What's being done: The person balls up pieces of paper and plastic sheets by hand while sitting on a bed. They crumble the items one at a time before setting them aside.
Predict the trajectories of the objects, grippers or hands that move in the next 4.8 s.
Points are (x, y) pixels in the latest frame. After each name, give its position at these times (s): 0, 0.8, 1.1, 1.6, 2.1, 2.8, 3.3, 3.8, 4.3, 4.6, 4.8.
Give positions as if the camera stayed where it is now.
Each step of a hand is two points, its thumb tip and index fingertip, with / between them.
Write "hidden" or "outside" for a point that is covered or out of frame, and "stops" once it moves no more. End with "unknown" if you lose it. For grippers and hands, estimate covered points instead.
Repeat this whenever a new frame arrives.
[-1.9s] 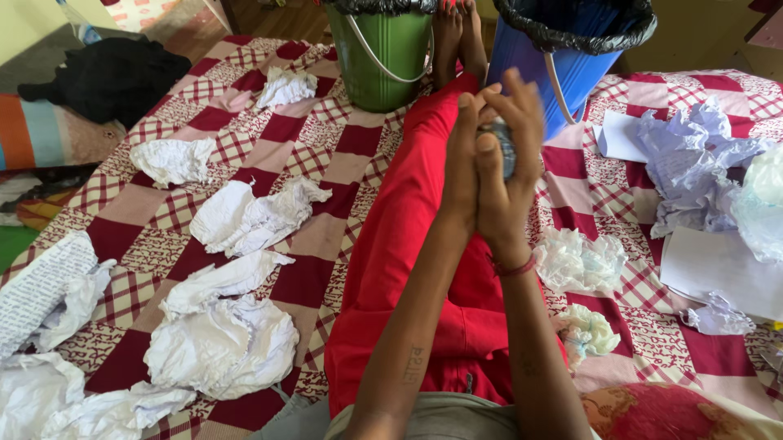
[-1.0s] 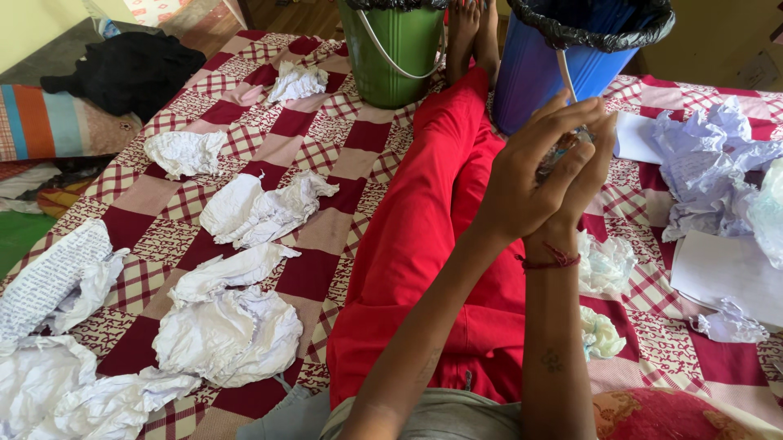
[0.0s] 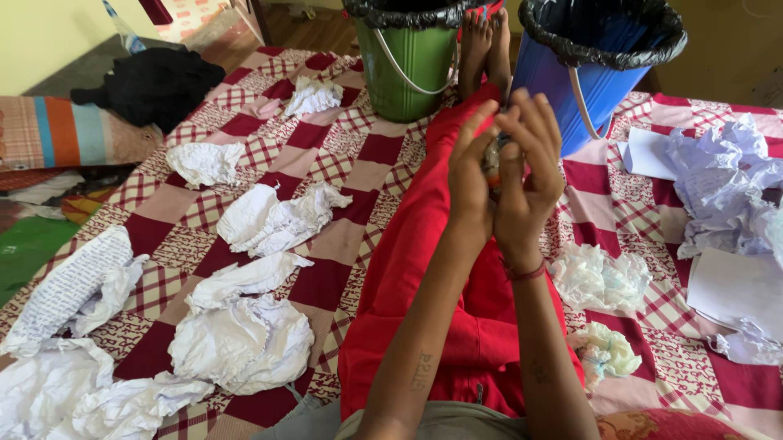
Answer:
crumpled orange and silver plastic wrapper: (494, 161) (546, 172) (565, 176) (523, 187) (556, 180) (530, 167) (526, 166) (510, 158) (569, 166) (551, 153) (528, 154)
left hand: (489, 125)/(494, 100) (571, 152)/(578, 151) (581, 158)/(565, 128) (541, 140)/(557, 128) (571, 146)/(590, 155) (548, 147)/(553, 164) (537, 126)/(538, 104) (494, 116)/(495, 90) (548, 129)/(557, 153) (553, 124)/(564, 119) (561, 132)/(563, 161)
right hand: (508, 146)/(503, 118) (604, 143)/(559, 181) (595, 136)/(562, 136) (551, 147)/(554, 144) (595, 154)/(628, 133) (577, 148)/(585, 125) (581, 141)/(546, 104) (527, 157)/(497, 121) (559, 143)/(537, 179) (561, 136)/(567, 127) (582, 146)/(605, 108)

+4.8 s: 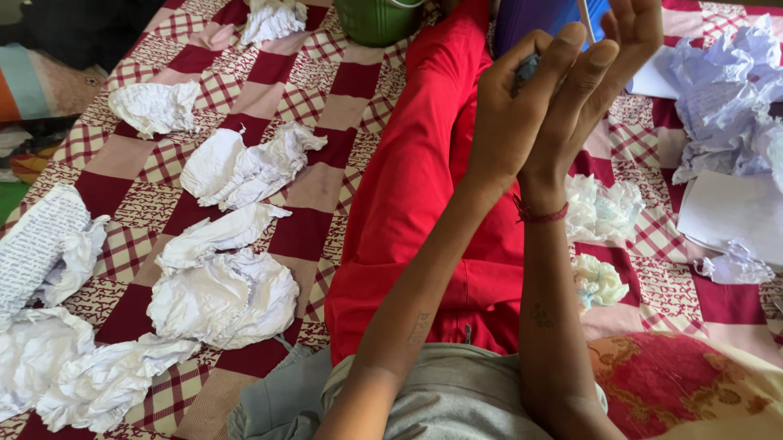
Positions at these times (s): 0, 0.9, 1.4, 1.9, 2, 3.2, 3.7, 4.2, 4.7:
crumpled orange and silver plastic wrapper: (529, 68) hidden hidden hidden hidden hidden hidden hidden (546, 81)
left hand: (571, 34)/(571, 75) (489, 44)/(480, 56) (539, 91)/(528, 101) (544, 104)/(536, 112) (543, 108)/(534, 116) unknown
right hand: (599, 50)/outside (496, 60)/(493, 63) (555, 75)/(565, 80) (555, 99)/(562, 110) (551, 102)/(558, 113) (500, 126)/(508, 130) (510, 122)/(516, 124) (559, 100)/(561, 101) (551, 72)/(565, 58)

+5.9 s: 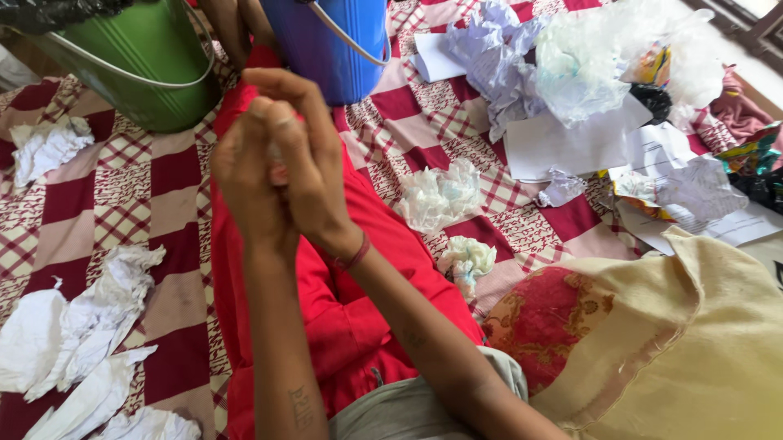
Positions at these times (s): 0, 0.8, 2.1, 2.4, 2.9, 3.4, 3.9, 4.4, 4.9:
crumpled orange and silver plastic wrapper: (276, 164) (283, 144) (270, 172) (261, 166) (260, 145) (292, 135) (277, 156) (263, 169) (245, 165)
left hand: (255, 110)/(284, 132) (196, 118)/(226, 75) (246, 133)/(252, 154) (225, 125)/(225, 111) (201, 119)/(208, 97) (246, 106)/(276, 80) (243, 116)/(275, 106) (245, 133)/(270, 149) (238, 138)/(237, 130)
right hand: (282, 109)/(270, 83) (262, 128)/(259, 144) (295, 93)/(256, 71) (255, 115)/(227, 94) (241, 132)/(233, 140) (302, 105)/(284, 97) (274, 102)/(302, 50) (259, 116)/(264, 66) (259, 117)/(252, 84)

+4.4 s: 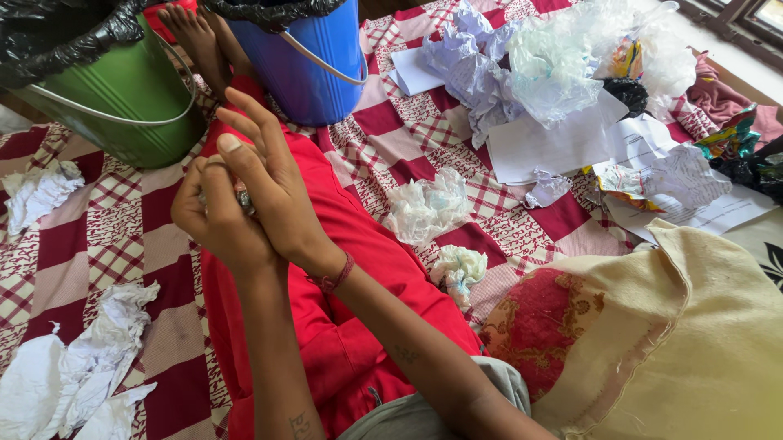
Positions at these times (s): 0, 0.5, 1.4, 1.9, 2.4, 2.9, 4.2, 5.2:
crumpled orange and silver plastic wrapper: (240, 196) (222, 192) (93, 53) outside outside outside hidden hidden
left hand: (218, 161)/(246, 175) (213, 167)/(210, 158) (71, 69)/(50, 50) outside outside outside outside (307, 163)/(296, 157)
right hand: (231, 144)/(234, 93) (232, 145)/(225, 111) (112, 51)/(116, 49) outside outside outside outside (322, 127)/(316, 111)

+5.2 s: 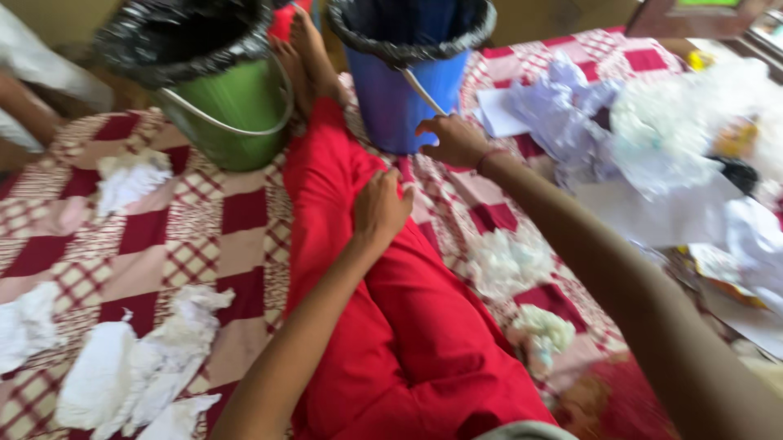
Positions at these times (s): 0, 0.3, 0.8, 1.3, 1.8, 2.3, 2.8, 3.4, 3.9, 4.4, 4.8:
translucent white plastic bag: (509, 262) (509, 262) (530, 268) (534, 233) (532, 264) (469, 166) (378, 130) (356, 181) (284, 208) (325, 202) (291, 181)
left hand: (411, 188)/(399, 180) (458, 214)/(445, 203) (526, 283)/(500, 238) (505, 236)/(471, 216) (496, 245)/(462, 217) (418, 213)/(389, 207) (418, 216)/(397, 195) (321, 226)/(323, 210) (320, 244)/(298, 220) (341, 231)/(327, 217) (344, 236)/(332, 218)
right hand: (425, 151)/(421, 134) (496, 222)/(484, 193) (537, 280)/(514, 248) (568, 246)/(563, 233) (554, 262)/(573, 265) (550, 201)/(529, 197) (451, 190)/(435, 204) (434, 188)/(416, 195) (402, 202)/(391, 192) (402, 215)/(399, 195) (387, 228)/(392, 207)

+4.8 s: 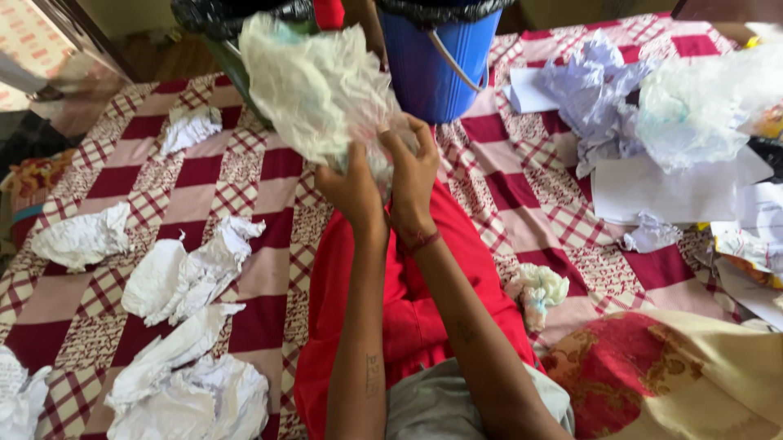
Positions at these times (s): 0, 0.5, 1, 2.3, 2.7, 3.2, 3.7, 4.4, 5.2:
translucent white plastic bag: (321, 93) (344, 102) (377, 111) (348, 158) (379, 175) (425, 165) (393, 150) (399, 122) (353, 123)
left hand: (355, 141)/(348, 130) (367, 143)/(341, 128) (380, 161)/(358, 136) (328, 134)/(333, 135) (374, 154)/(375, 153) (390, 148)/(388, 151) (383, 150)/(364, 138) (338, 146)/(342, 140) (381, 152)/(380, 142)
right hand: (386, 133)/(392, 121) (393, 124)/(395, 133) (402, 135)/(404, 143) (377, 152)/(371, 141) (385, 163)/(386, 138) (434, 148)/(434, 148) (424, 136)/(427, 136) (448, 135)/(461, 128) (403, 141)/(402, 131)

